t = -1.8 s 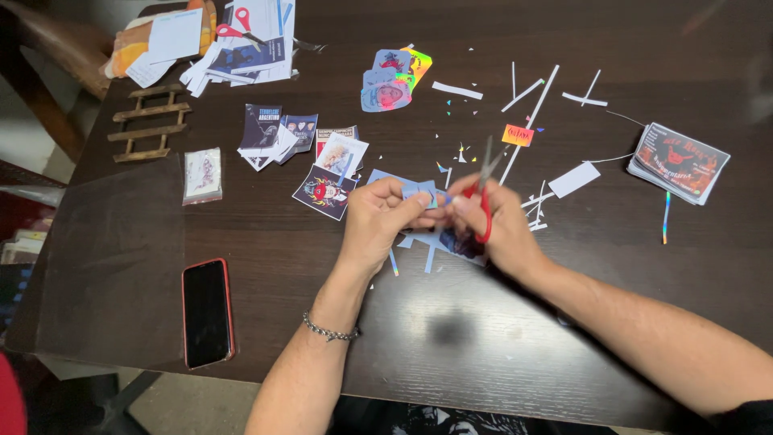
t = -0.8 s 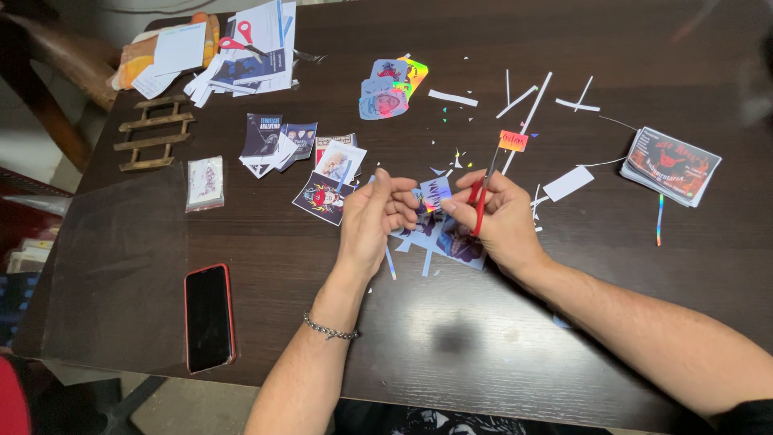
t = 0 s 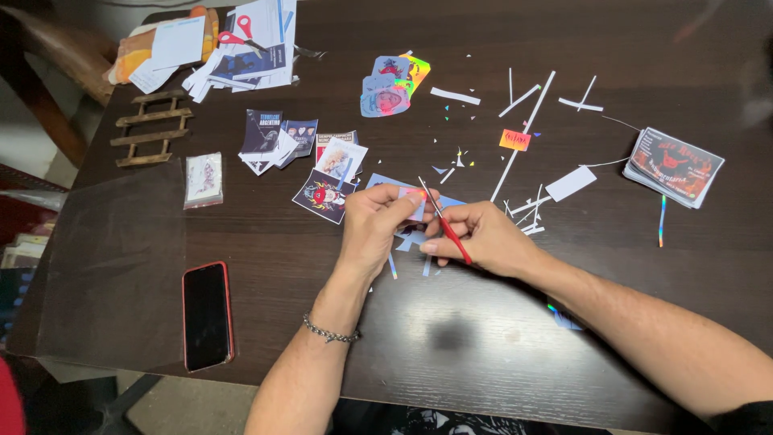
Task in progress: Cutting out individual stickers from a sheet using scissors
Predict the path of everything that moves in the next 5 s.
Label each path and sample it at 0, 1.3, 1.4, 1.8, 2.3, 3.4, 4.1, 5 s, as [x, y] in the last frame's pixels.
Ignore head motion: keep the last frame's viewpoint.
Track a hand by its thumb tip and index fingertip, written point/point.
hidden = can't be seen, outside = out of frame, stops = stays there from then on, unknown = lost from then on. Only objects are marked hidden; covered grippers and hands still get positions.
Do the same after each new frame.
red-handled scissors: [443, 221] [448, 216] [444, 218] [441, 225] [440, 224] [476, 194] [440, 224] [452, 215]
small holographic lettered sticker: [412, 203] [400, 188] [402, 188] [409, 200] [409, 202] [435, 212] [409, 203] [418, 212]
left hand: [422, 194]/[424, 195] [417, 188]/[413, 200] [417, 191]/[413, 201] [428, 204]/[425, 205] [428, 207]/[427, 206] [439, 218]/[438, 213] [420, 196]/[425, 198] [423, 198]/[415, 200]
right hand: [424, 250]/[425, 241] [427, 241]/[431, 239] [423, 247]/[425, 239] [423, 253]/[424, 243] [422, 252]/[425, 245] [443, 217]/[449, 187] [423, 255]/[423, 242] [426, 237]/[429, 234]

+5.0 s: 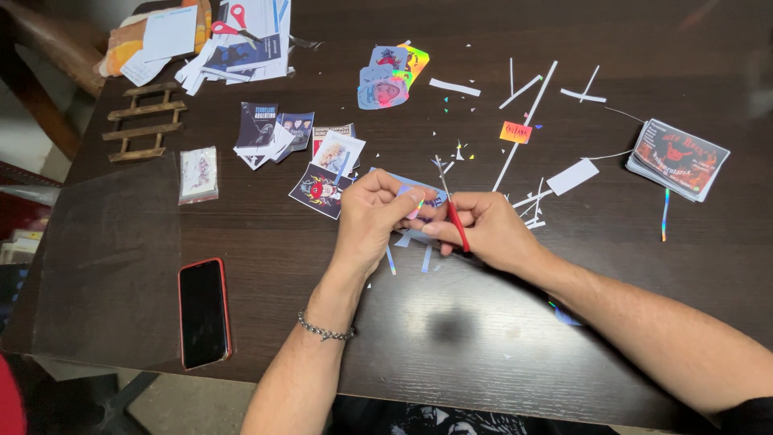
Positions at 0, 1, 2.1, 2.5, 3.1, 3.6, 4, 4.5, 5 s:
red-handled scissors: [452, 209] [444, 216] [486, 177] [489, 174] [658, 160] [640, 143] [640, 142] [586, 173] [601, 169]
small holographic lettered sticker: [417, 207] [410, 188] [442, 200] [437, 202] [518, 282] [548, 305] stops
small holographic lettered sticker: [516, 133] [516, 133] [516, 133] [516, 133] [516, 133] [522, 134] [517, 141] [537, 179] [539, 180]
left hand: [422, 192]/[414, 195] [422, 185]/[426, 196] [449, 218]/[419, 161] [449, 214]/[420, 145] [534, 301]/[550, 239] [511, 145]/[526, 110] [511, 150]/[516, 134] [536, 197]/[538, 184] [503, 169]/[500, 150]
right hand: [425, 232]/[428, 229] [424, 242]/[425, 232] [448, 198]/[459, 174] [450, 196]/[458, 170] [608, 166]/[621, 153] [592, 153]/[604, 138] [594, 152]/[606, 138] [546, 194]/[557, 167] [554, 187]/[566, 165]

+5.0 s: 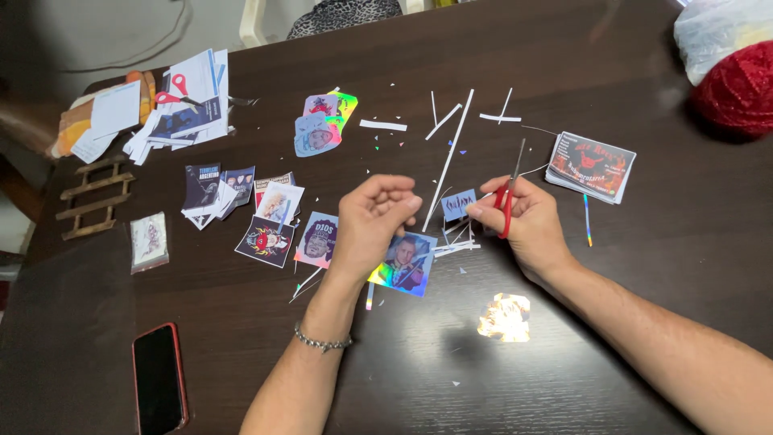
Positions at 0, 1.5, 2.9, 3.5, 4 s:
red-handled scissors: [510, 188] [453, 256] [450, 266] stops
small holographic lettered sticker: [459, 205] [421, 217] [421, 228] [425, 233] [428, 238]
left hand: [416, 202]/[413, 184] [431, 226]/[419, 239] [430, 227]/[429, 230] [432, 231]/[433, 234] [434, 236]/[434, 240]
right hand: [470, 211]/[481, 189] [430, 287]/[431, 272] [424, 290]/[433, 291] [427, 294]/[436, 293] [426, 295]/[437, 297]

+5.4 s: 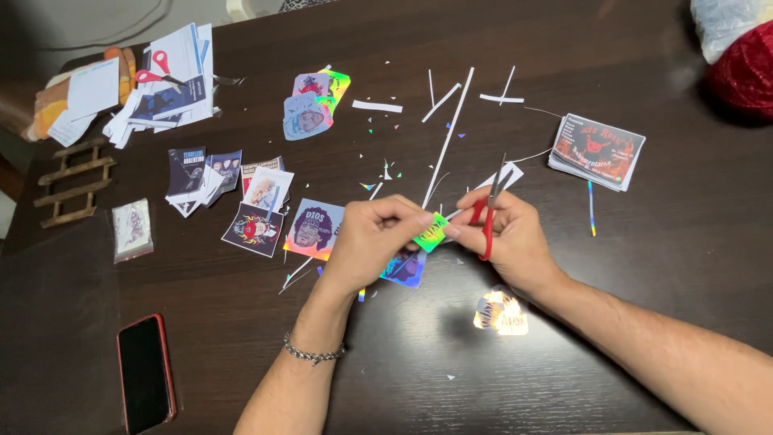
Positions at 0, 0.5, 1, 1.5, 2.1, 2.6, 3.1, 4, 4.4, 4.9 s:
red-handled scissors: [489, 205] [510, 190] [517, 185] [505, 189] [452, 239] [449, 246] [448, 249] [451, 251] [470, 224] [487, 209]
small holographic lettered sticker: [431, 232] [445, 210] [433, 194] [445, 201] [407, 200] [417, 212] [418, 213] [424, 221] [421, 219] [436, 236]
left hand: [430, 222]/[429, 228] [440, 241]/[438, 240] [425, 209]/[425, 209] [437, 216]/[437, 214] [415, 199]/[420, 202] [429, 208]/[436, 210] [432, 213]/[436, 214] [438, 220]/[440, 219] [434, 218]/[434, 218] [440, 242]/[435, 237]
right hand: [447, 232]/[458, 204] [464, 210]/[478, 191] [469, 198]/[482, 183] [462, 210]/[476, 187] [428, 272]/[429, 251] [422, 274]/[426, 264] [425, 277]/[429, 272] [423, 277]/[432, 278] [432, 246]/[438, 249] [446, 233]/[456, 203]

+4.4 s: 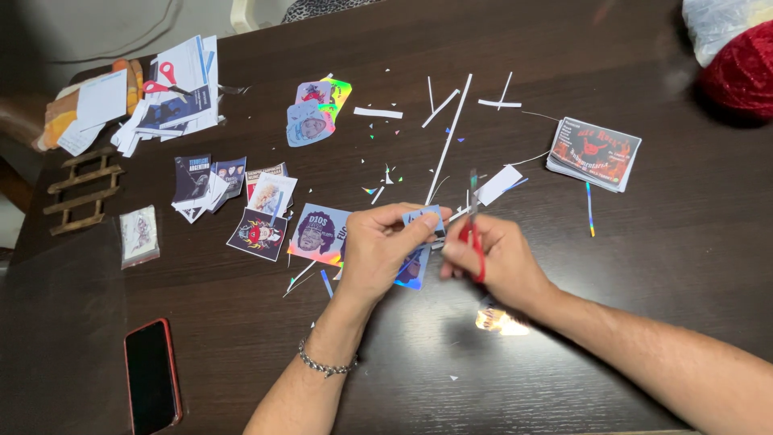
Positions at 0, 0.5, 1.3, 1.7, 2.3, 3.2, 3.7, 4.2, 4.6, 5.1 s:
red-handled scissors: [471, 225] [488, 210] [485, 211] [498, 201] [450, 243] [452, 246] [452, 247] stops
small holographic lettered sticker: [423, 220] [438, 237] [430, 243] [440, 220] [409, 206] [422, 212] [423, 213] [423, 213] [424, 214] [420, 218]
left hand: [435, 219]/[436, 219] [442, 243]/[437, 238] [437, 251]/[424, 246] [426, 205]/[430, 204] [423, 208]/[423, 217] [432, 219]/[435, 223] [434, 218]/[436, 224] [435, 220]/[437, 228] [436, 222]/[438, 224] [430, 217]/[434, 217]
right hand: [435, 247]/[440, 250] [448, 234]/[457, 205] [448, 238]/[454, 213] [457, 225]/[468, 199] [430, 279]/[429, 260] [429, 273]/[429, 262] [429, 275]/[429, 262] [427, 273]/[431, 266] [427, 274]/[436, 277] [424, 277]/[433, 279]

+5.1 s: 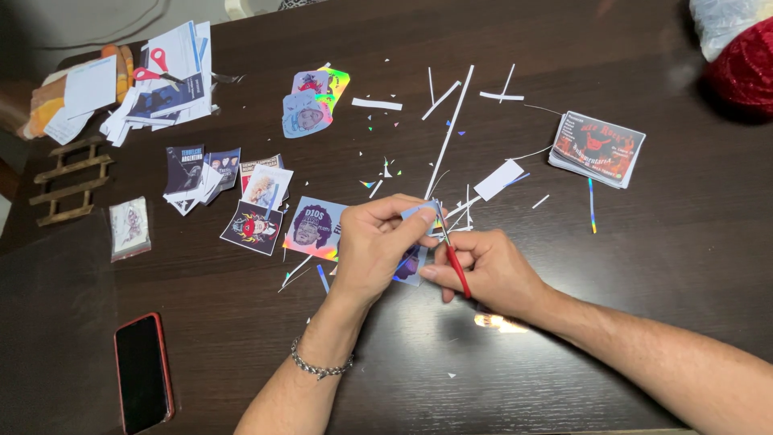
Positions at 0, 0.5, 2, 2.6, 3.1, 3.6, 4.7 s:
red-handled scissors: [449, 248] [452, 246] [489, 192] [512, 168] [499, 183] [500, 184] [482, 195]
small holographic lettered sticker: [420, 214] [423, 217] [442, 215] [445, 199] [448, 198] [448, 204] [508, 322]
left hand: [431, 213]/[435, 212] [436, 215]/[438, 212] [457, 227]/[408, 164] [430, 212]/[435, 215] [437, 210]/[442, 216] [435, 216]/[440, 223] [455, 235]/[428, 187]
right hand: [423, 273]/[432, 276] [426, 272]/[437, 276] [451, 223]/[455, 197] [469, 192]/[476, 174] [459, 215]/[468, 187] [460, 217]/[469, 191] [459, 213]/[473, 184]

